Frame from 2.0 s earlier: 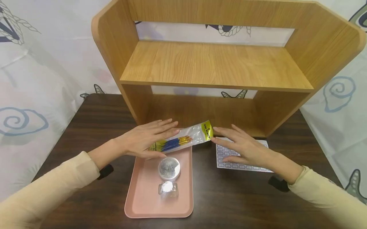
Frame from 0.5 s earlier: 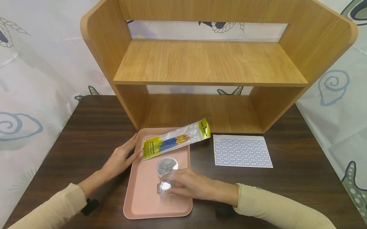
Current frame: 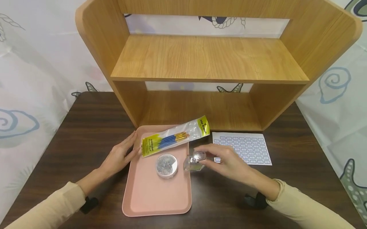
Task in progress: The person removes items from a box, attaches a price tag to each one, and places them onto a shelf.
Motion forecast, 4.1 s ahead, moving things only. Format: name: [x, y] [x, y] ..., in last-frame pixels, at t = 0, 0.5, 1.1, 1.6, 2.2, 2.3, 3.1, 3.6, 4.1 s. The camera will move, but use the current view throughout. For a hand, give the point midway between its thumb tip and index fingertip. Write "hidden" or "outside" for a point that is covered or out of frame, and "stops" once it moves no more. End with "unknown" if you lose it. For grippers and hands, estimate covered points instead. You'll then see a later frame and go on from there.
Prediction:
glass perfume bottle: [195, 162] [219, 169] stops
right hand: [193, 157] [217, 164] [217, 167] [217, 169] [250, 136] [255, 137] [259, 139] stops

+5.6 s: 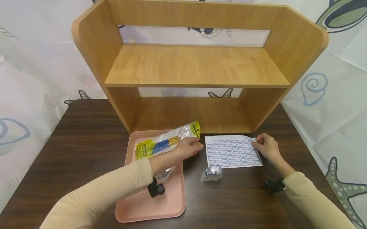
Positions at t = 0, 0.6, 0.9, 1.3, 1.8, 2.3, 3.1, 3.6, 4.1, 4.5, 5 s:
white sheet of blue-bordered labels: [233, 151] [234, 150] [233, 149] [231, 144] [228, 142] [226, 143] [225, 145] [225, 146] stops
left hand: [196, 143] [203, 141] [204, 141] [202, 135] [196, 135] [198, 133] [202, 133] [202, 134] [202, 135] stops
right hand: [250, 143] [250, 142] [251, 140] [251, 136] [248, 136] [247, 137] [246, 138] [245, 138] [244, 139] stops

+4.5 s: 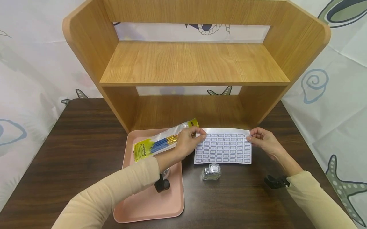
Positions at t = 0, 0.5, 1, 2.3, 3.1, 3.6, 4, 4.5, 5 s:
small blue-bordered price sticker: [208, 135] [208, 137] [209, 137] [204, 137] [213, 144] [215, 163] [213, 175] stops
left hand: [201, 136] [201, 137] [202, 137] [196, 137] [205, 144] [206, 163] [204, 176] stops
right hand: [243, 137] [241, 136] [242, 136] [230, 133] [214, 145] [214, 163] [212, 176] stops

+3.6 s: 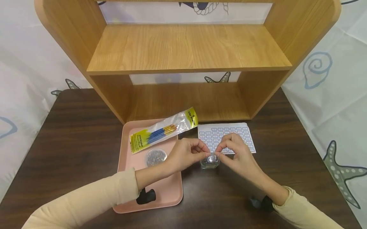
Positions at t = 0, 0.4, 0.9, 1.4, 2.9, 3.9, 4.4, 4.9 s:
small blue-bordered price sticker: [213, 154] [211, 166] [211, 168] [211, 167] [211, 165] hidden hidden hidden
left hand: [204, 154] [202, 167] [202, 168] [203, 168] [203, 167] [202, 165] [201, 164] [200, 162]
right hand: [212, 154] [210, 166] [211, 168] [210, 167] [211, 160] stops

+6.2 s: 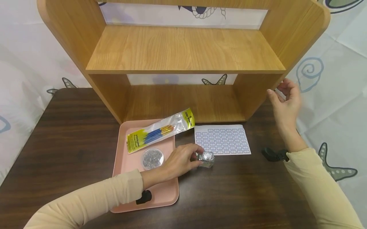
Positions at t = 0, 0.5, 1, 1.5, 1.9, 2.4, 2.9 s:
glass perfume bottle: [206, 160] [206, 160] [206, 160] [207, 161] [212, 156] [221, 111] [232, 57]
small blue-bordered price sticker: hidden hidden hidden hidden [214, 157] [222, 111] [233, 58]
left hand: [198, 158] [199, 158] [199, 158] [200, 160] [205, 152] [212, 107] [223, 52]

